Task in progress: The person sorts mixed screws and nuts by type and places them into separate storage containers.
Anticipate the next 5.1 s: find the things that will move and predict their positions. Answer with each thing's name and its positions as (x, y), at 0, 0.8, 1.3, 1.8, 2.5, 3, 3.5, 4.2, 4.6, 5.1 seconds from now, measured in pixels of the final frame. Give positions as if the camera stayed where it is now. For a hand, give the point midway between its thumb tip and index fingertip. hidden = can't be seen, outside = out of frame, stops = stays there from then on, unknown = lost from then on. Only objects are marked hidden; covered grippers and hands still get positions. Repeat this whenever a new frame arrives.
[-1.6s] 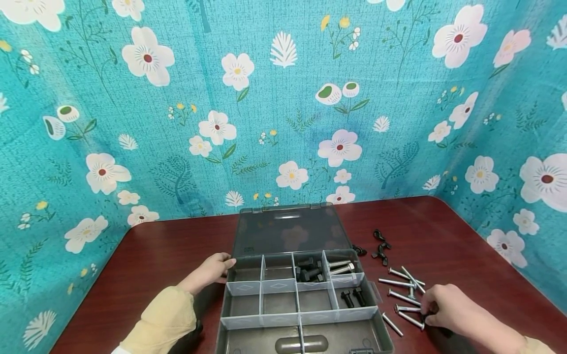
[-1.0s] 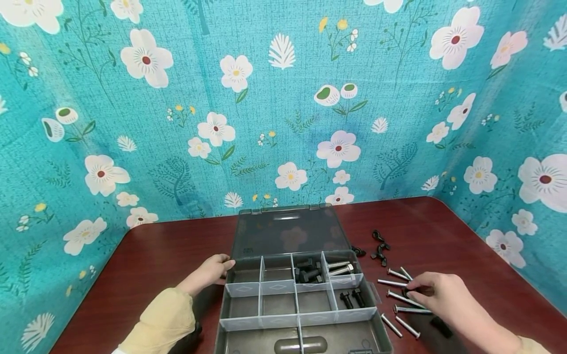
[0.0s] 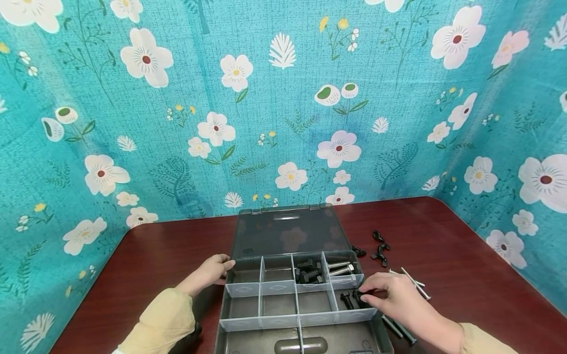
short black bolt: hidden hidden hidden hidden hidden (436, 312) (428, 301) (416, 286) (395, 281) (362, 291)
right hand: (367, 298) (354, 295) (375, 306) (402, 307) (427, 301) (437, 319) unknown

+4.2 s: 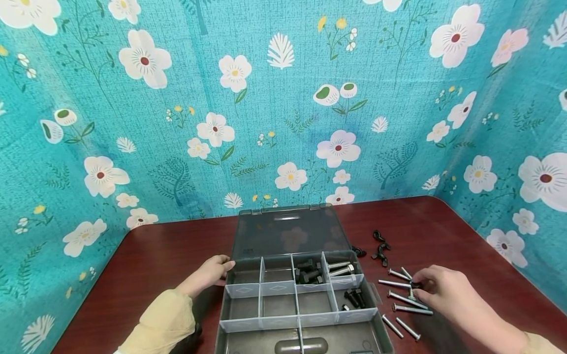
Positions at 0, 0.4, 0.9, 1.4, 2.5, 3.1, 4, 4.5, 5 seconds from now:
short black bolt: (416, 285) (395, 281) (362, 291) (347, 296) (343, 301) stops
right hand: (419, 291) (397, 285) (366, 296) (351, 301) (359, 287) (372, 279) (397, 289) (405, 298) (407, 303)

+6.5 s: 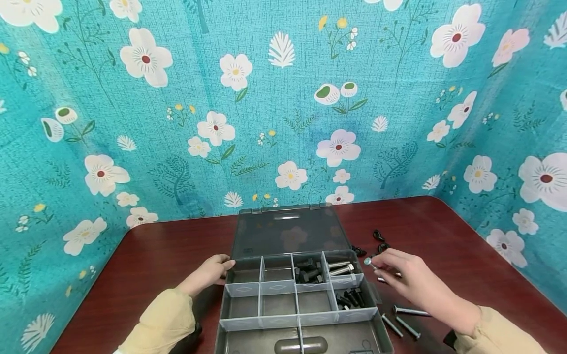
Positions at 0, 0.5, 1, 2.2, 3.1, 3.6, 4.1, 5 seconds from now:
long silver bolt: (375, 264) (352, 265) (333, 273) (313, 302) stops
right hand: (377, 272) (356, 272) (336, 277) (323, 293) (353, 296) (379, 297) (398, 308) (407, 315)

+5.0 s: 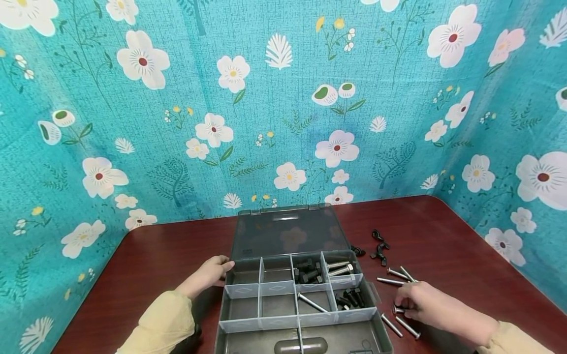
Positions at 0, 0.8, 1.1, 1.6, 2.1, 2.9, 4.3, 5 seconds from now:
long silver bolt: (402, 311) (396, 298) (390, 288) (375, 279) (352, 279) (323, 279) (310, 302) (310, 302)
right hand: (406, 314) (400, 301) (394, 294) (378, 286) (356, 287) (327, 282) (324, 291) (343, 294)

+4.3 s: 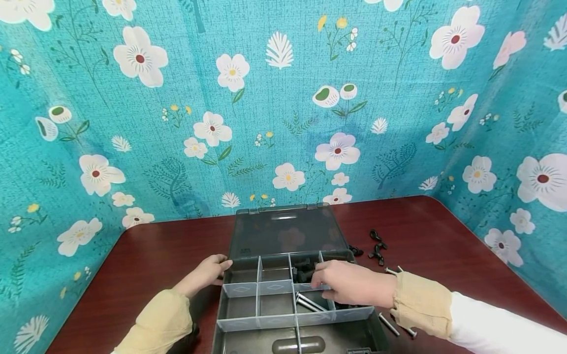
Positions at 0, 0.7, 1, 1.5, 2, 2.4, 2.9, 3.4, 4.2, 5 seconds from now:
long silver bolt: (388, 285) (388, 285) (388, 285) (388, 285) (388, 285) (388, 285) (388, 281) (388, 283) (384, 275) (359, 282)
right hand: (322, 295) (342, 298) (354, 293) (372, 279) (387, 275) (392, 278) (393, 282) (394, 284) (389, 278) (365, 285)

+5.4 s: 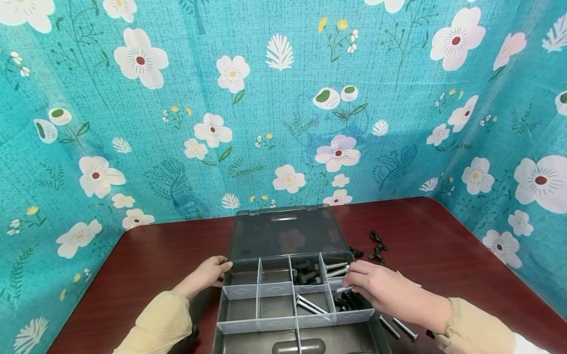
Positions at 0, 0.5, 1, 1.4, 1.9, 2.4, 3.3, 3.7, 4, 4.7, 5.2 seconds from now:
long silver bolt: (346, 288) (329, 280) (316, 279) (307, 286) (310, 303) stops
right hand: (353, 291) (334, 284) (318, 280) (312, 290) (316, 292) (344, 272) (384, 273) (397, 274) (406, 279) (415, 284) (414, 285)

